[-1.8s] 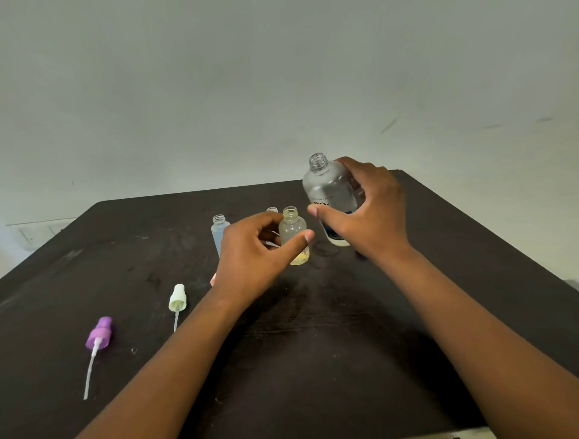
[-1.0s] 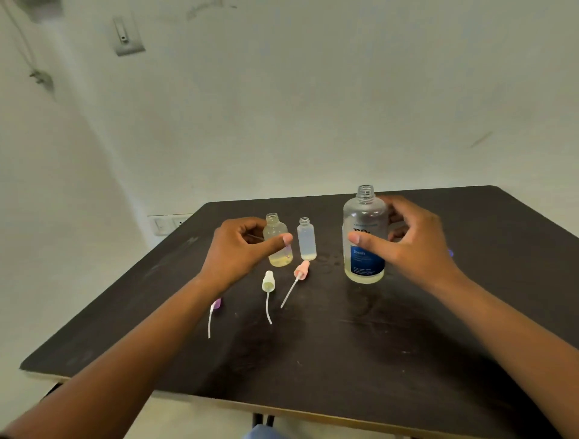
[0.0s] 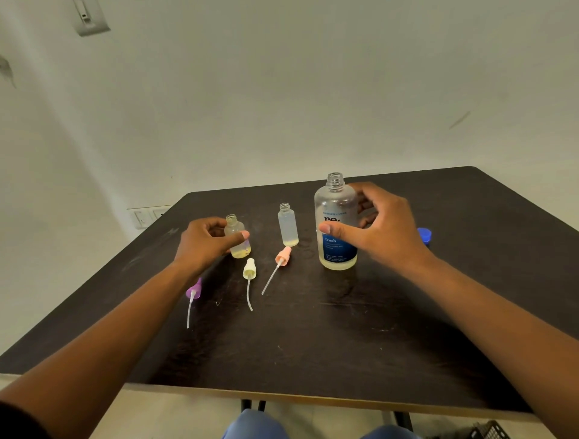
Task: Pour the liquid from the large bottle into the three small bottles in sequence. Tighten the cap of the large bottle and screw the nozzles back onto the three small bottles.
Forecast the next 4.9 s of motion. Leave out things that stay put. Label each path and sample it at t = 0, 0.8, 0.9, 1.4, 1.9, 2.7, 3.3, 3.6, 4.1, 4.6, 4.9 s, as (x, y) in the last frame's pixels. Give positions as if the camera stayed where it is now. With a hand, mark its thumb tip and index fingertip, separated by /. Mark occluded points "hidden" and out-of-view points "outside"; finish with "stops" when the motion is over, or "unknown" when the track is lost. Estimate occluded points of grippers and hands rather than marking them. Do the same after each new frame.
large clear bottle with blue label: (337, 224) (367, 213) (370, 213) (371, 215) (378, 218) (388, 219) stops
blue bottle cap: (423, 235) (423, 235) (423, 235) (423, 235) (417, 229) (402, 155) (387, 171) stops
left hand: (246, 233)/(235, 228) (366, 209)/(348, 163) (373, 221)/(358, 165) (387, 226)/(362, 184) (392, 235)/(367, 199) (401, 238)/(381, 210) stops
right hand: (325, 220)/(340, 192) (352, 210)/(369, 187) (356, 214)/(370, 190) (395, 174)/(386, 180) (420, 240)/(407, 231) (403, 161)/(413, 147) (393, 175)/(390, 163) (394, 178)/(391, 164) (390, 176)/(393, 166) stops

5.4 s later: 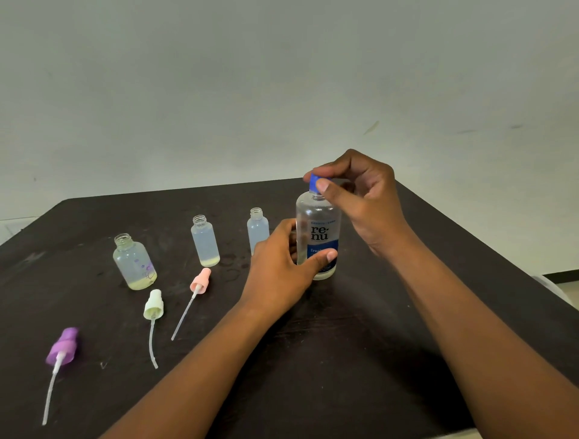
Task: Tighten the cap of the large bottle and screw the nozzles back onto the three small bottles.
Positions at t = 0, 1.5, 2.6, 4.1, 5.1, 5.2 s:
large clear bottle with blue label: (318, 233) (319, 233) (319, 232) (360, 156) (364, 164) (364, 164)
blue bottle cap: (317, 184) (319, 181) (319, 181) (362, 122) (368, 131) (368, 131)
left hand: (333, 251)/(309, 221) (333, 250)/(307, 219) (325, 256)/(301, 223) (350, 131)/(356, 138) (365, 148)/(379, 151) (371, 178)/(384, 179)
right hand: (320, 182)/(321, 178) (314, 184)/(316, 178) (333, 241)/(314, 210) (359, 160)/(365, 144) (382, 172)/(387, 150) (370, 181)/(371, 162)

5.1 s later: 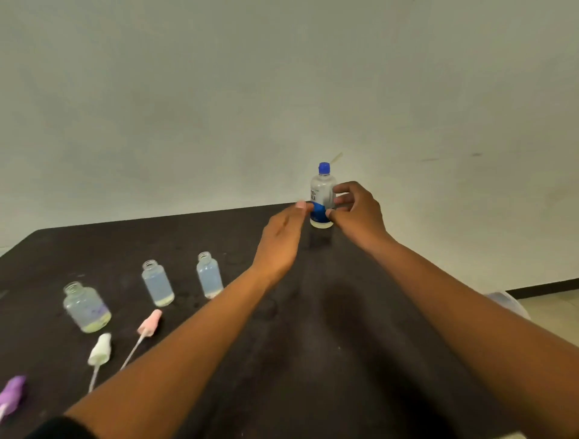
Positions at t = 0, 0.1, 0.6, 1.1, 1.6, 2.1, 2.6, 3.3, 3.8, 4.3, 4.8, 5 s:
pink spray nozzle: (149, 324) (149, 324) (149, 324) (149, 322) (172, 274) (176, 207) (175, 214) (201, 242) (206, 250) stops
left hand: (303, 199)/(318, 200) (301, 232)/(314, 232) (152, 310)/(148, 303) (149, 315)/(141, 323) (169, 274)/(178, 257) (169, 214)/(173, 197) (168, 222)/(171, 204) (200, 244)/(202, 239) (203, 248)/(203, 237) (210, 253)/(210, 234) (213, 251)/(207, 233) (205, 251)/(206, 233)
right hand: (329, 213)/(334, 192) (312, 225)/(314, 208) (200, 282)/(219, 244) (196, 286)/(208, 264) (202, 279)/(213, 259) (197, 288)/(209, 264) (200, 289)/(209, 268) (201, 280)/(215, 260) (203, 280)/(216, 260) (201, 281)/(214, 263) (200, 279)/(216, 267) (199, 279)/(215, 262)

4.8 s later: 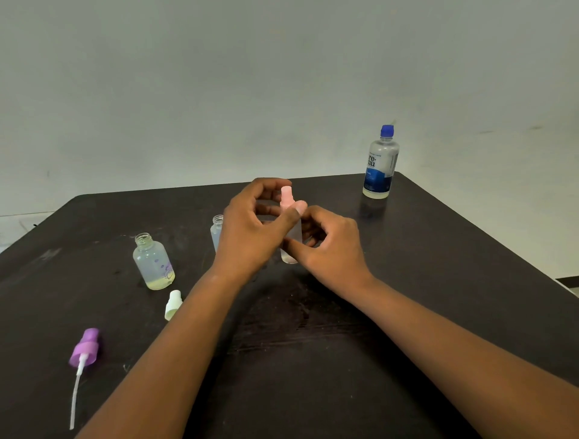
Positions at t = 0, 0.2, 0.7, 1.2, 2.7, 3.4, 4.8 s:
small slim clear bottle: (290, 237) (291, 236) (291, 237) (290, 237) (294, 232) (294, 235) (310, 237)
pink spray nozzle: (288, 199) (288, 202) (289, 200) (286, 201) (291, 195) (287, 199) (311, 208)
left hand: (297, 202)/(288, 184) (286, 203)/(287, 183) (299, 202)/(288, 185) (286, 202)/(281, 185) (305, 199)/(294, 199) (293, 200)/(298, 204) (292, 201)/(294, 220)
right hand: (278, 234)/(292, 223) (277, 235)/(290, 218) (279, 233)/(292, 221) (278, 233)/(290, 218) (283, 225)/(297, 210) (280, 230)/(286, 226) (302, 232)/(306, 212)

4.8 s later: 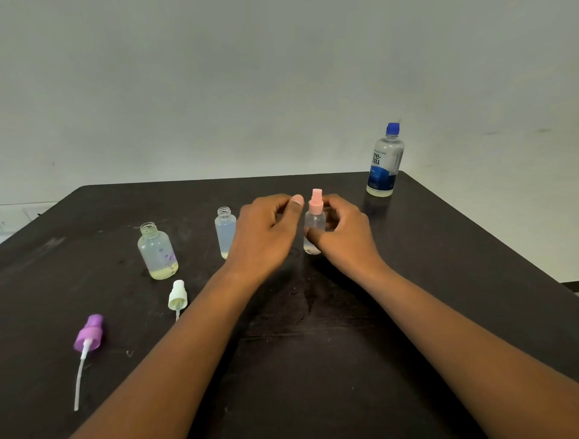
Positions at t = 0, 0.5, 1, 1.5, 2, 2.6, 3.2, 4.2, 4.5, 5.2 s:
small slim clear bottle: (225, 232) (225, 232) (225, 232) (225, 232) (225, 232) (227, 229) (235, 235) stops
white spray nozzle: (177, 297) (177, 293) (176, 290) (212, 182) (234, 184) (251, 165) (249, 171) (234, 208) stops
left hand: (296, 195)/(298, 214) (212, 244)/(217, 244) (185, 278)/(169, 279) (216, 180)/(205, 174) (202, 190)/(208, 178) (232, 230)/(210, 199) (247, 229)/(232, 208) (249, 226)/(241, 209) (243, 226)/(239, 207) (248, 228)/(242, 208)
right hand: (306, 226)/(309, 207) (299, 186)/(310, 181) (220, 179)/(225, 193) (241, 187)/(232, 170) (237, 198)/(238, 159) (250, 178)/(270, 147) (250, 186)/(262, 151) (237, 216)/(234, 190) (236, 210)/(241, 183) (232, 209)/(242, 195)

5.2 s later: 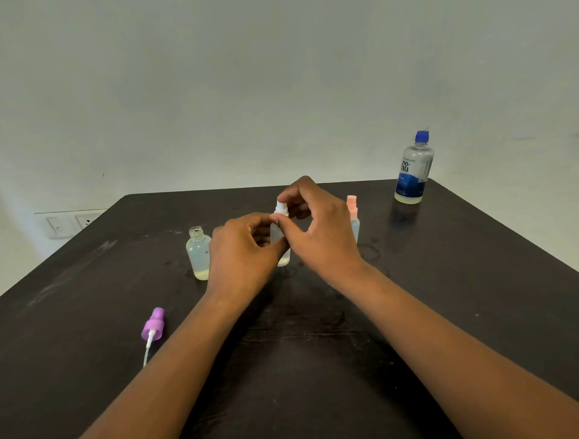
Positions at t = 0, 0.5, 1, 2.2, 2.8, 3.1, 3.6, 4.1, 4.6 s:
right hand: (273, 214)/(283, 201) (276, 214)/(290, 202) (273, 218)/(289, 201) (271, 216)/(291, 199) (273, 218)/(289, 199) (280, 215)/(285, 196) (281, 215)/(277, 195) (282, 217)/(268, 188) (276, 218)/(277, 189)

